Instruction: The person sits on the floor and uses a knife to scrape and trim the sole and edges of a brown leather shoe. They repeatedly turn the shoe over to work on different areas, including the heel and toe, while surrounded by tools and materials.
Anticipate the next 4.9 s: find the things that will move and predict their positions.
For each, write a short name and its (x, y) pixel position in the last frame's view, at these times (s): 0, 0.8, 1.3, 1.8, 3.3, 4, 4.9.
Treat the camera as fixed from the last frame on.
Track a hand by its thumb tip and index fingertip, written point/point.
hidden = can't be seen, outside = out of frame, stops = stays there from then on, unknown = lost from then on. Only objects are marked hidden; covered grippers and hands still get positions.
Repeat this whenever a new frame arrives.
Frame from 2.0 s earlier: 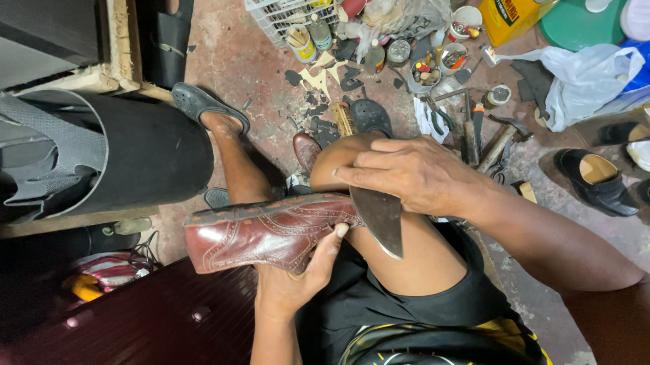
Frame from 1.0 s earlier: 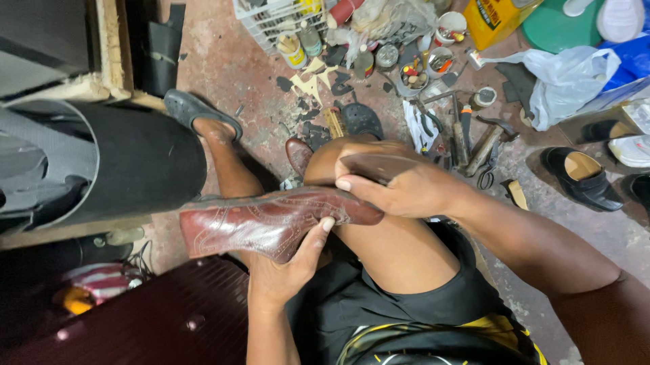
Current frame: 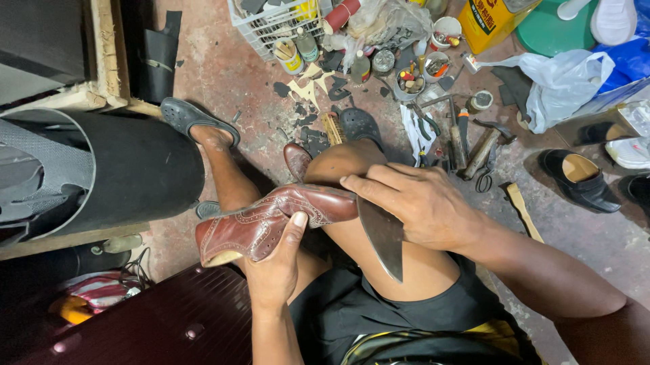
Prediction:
brown leather brogue shoe: (270, 220) (279, 239) (288, 254) (294, 262) (287, 257) (275, 236) (289, 201)
wide curved-blade knife: (381, 231) (393, 210) (392, 229) (391, 218) (383, 212) (425, 164) (362, 143)
left hand: (300, 218)/(295, 207) (316, 227)/(308, 213) (328, 231)/(321, 219) (338, 236)/(333, 221) (330, 236)/(330, 221) (302, 225)/(299, 211) (264, 194)/(268, 168)
right hand: (380, 218)/(347, 178) (399, 208)/(363, 169) (402, 223)/(372, 173) (404, 216)/(373, 174) (395, 214)/(371, 172) (377, 182)/(363, 179) (322, 177)/(316, 173)

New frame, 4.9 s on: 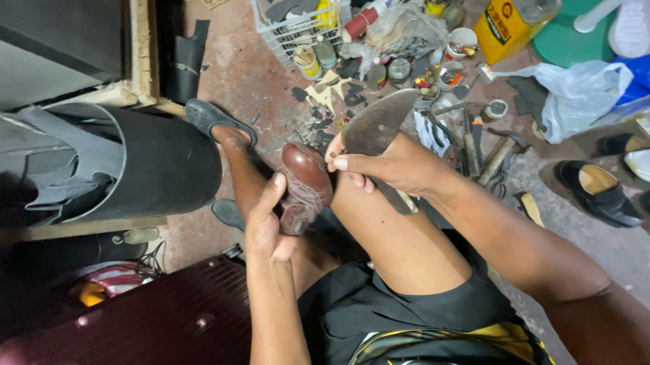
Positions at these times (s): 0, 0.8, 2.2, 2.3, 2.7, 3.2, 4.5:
brown leather brogue shoe: (305, 189) (307, 219) (343, 308) (337, 313) (312, 326) (311, 335) (317, 325)
wide curved-blade knife: (376, 132) (349, 151) (375, 244) (377, 256) (378, 249) (333, 311) (335, 283)
left hand: (281, 179)/(286, 157) (274, 225)/(301, 186) (281, 277)/(301, 248) (273, 282)/(296, 251) (255, 292)/(287, 262) (253, 291)/(286, 265) (263, 285)/(292, 262)
right hand: (338, 162)/(331, 160) (304, 183)/(301, 178) (352, 254)/(336, 249) (354, 260)/(337, 245) (359, 254)/(346, 237) (329, 281)/(298, 260) (339, 272)/(313, 244)

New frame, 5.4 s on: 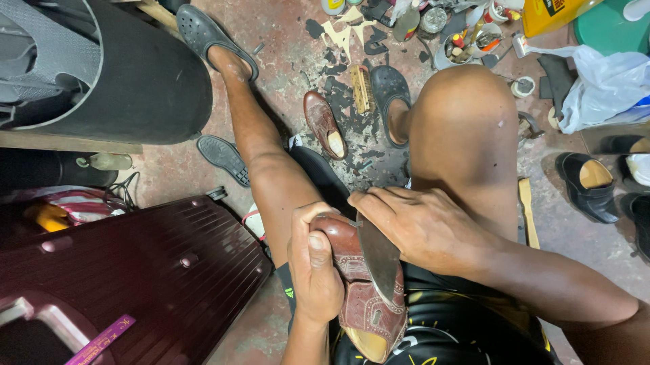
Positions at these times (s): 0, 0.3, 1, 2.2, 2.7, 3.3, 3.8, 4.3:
brown leather brogue shoe: (364, 284) (373, 287) (365, 285) (373, 283) (373, 285) (367, 280) (340, 279) (335, 269)
wide curved-blade knife: (379, 253) (377, 238) (390, 268) (391, 258) (383, 247) (420, 189) (404, 211) (391, 207)
left hand: (313, 234)/(335, 212) (325, 238)/(342, 215) (314, 238)/(337, 217) (334, 238)/(345, 212) (334, 235)/(341, 213) (305, 230)/(334, 212) (275, 217)/(314, 214) (263, 209)/(293, 199)
right hand: (384, 235)/(356, 195) (384, 230)/(357, 192) (383, 239)/(356, 203) (399, 238)/(367, 200) (391, 239)/(363, 201) (379, 200)/(363, 195) (365, 251)/(349, 234) (352, 232)/(347, 230)

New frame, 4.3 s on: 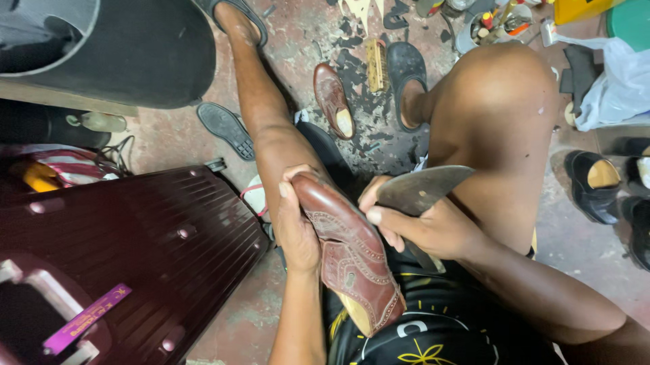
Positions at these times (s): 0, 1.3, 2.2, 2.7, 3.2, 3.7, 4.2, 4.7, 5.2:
brown leather brogue shoe: (350, 253) (358, 268) (364, 269) (368, 269) (370, 268) (369, 272) stops
wide curved-blade knife: (416, 193) (391, 271) (395, 268) (407, 274) (398, 268) (402, 265) (436, 227) (437, 229) (443, 232)
left hand: (278, 185)/(310, 176) (283, 200)/(316, 189) (288, 206)/(317, 194) (291, 205)/(321, 194) (293, 207)/(320, 196) (292, 210)/(319, 195) (296, 209)/(324, 199) (293, 209)/(328, 200) (297, 202)/(336, 194)
right hand: (373, 216)/(366, 214) (393, 251)/(368, 212) (402, 257)/(374, 215) (396, 256)/(379, 216) (406, 257)/(378, 213) (402, 251)/(376, 217) (386, 228)/(385, 233) (389, 235)/(393, 245) (394, 240)/(398, 248)

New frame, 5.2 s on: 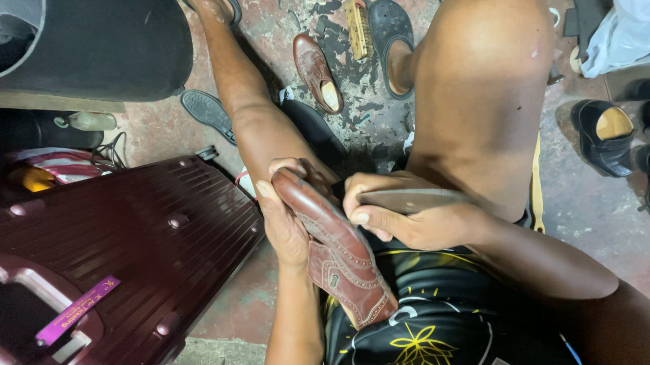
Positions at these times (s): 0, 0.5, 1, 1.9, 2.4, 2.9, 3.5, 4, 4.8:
wide curved-blade knife: (406, 201) (401, 219) (392, 243) (391, 234) (386, 190) (368, 249) (365, 231) (408, 207) (379, 201)
left hand: (253, 183)/(299, 171) (256, 176)/(295, 163) (266, 167)/(314, 169) (255, 180)/(291, 168) (256, 176)/(293, 164) (244, 185)/(283, 171) (255, 188)/(292, 173) (251, 184)/(285, 171) (265, 180)/(301, 171)
right hand: (355, 214)/(361, 221) (354, 214)/(356, 210) (342, 219)/(339, 215) (349, 204)/(346, 194) (356, 189)/(340, 171) (366, 216)/(330, 180) (369, 219)/(340, 171) (360, 198)/(349, 184) (356, 207)/(354, 203)

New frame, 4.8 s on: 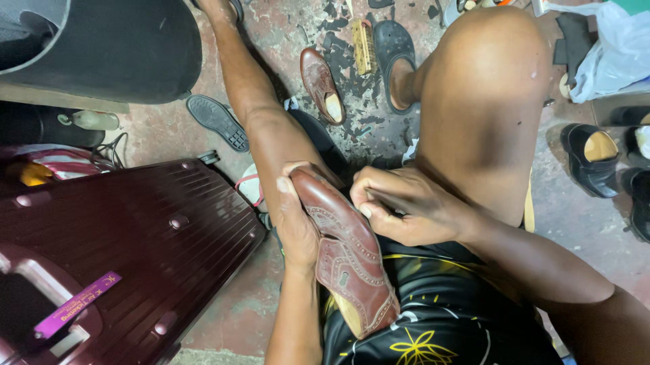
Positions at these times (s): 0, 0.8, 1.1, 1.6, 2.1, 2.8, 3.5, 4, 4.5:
brown leather brogue shoe: (345, 251) (297, 177) (296, 154) (299, 148) (323, 121) (322, 170) (327, 197) (296, 168) (292, 73)
wide curved-blade knife: (388, 203) (400, 170) (384, 162) (381, 151) (397, 98) (384, 115) (378, 96) (513, 36) (520, 50)
left hand: (278, 179)/(312, 173) (219, 129)/(258, 124) (233, 107)/(249, 97) (273, 104)/(293, 98) (337, 130)/(357, 135) (289, 139)/(312, 125) (300, 138)/(328, 131) (261, 129)/(266, 117) (294, 77)/(293, 67)
right hand: (366, 208)/(364, 203) (367, 171)/(349, 164) (349, 168)/(336, 150) (343, 152)/(335, 136) (344, 125)/(344, 87) (352, 116)/(334, 106) (357, 140)/(359, 113) (469, 99)/(475, 85) (478, 48)/(478, 52)

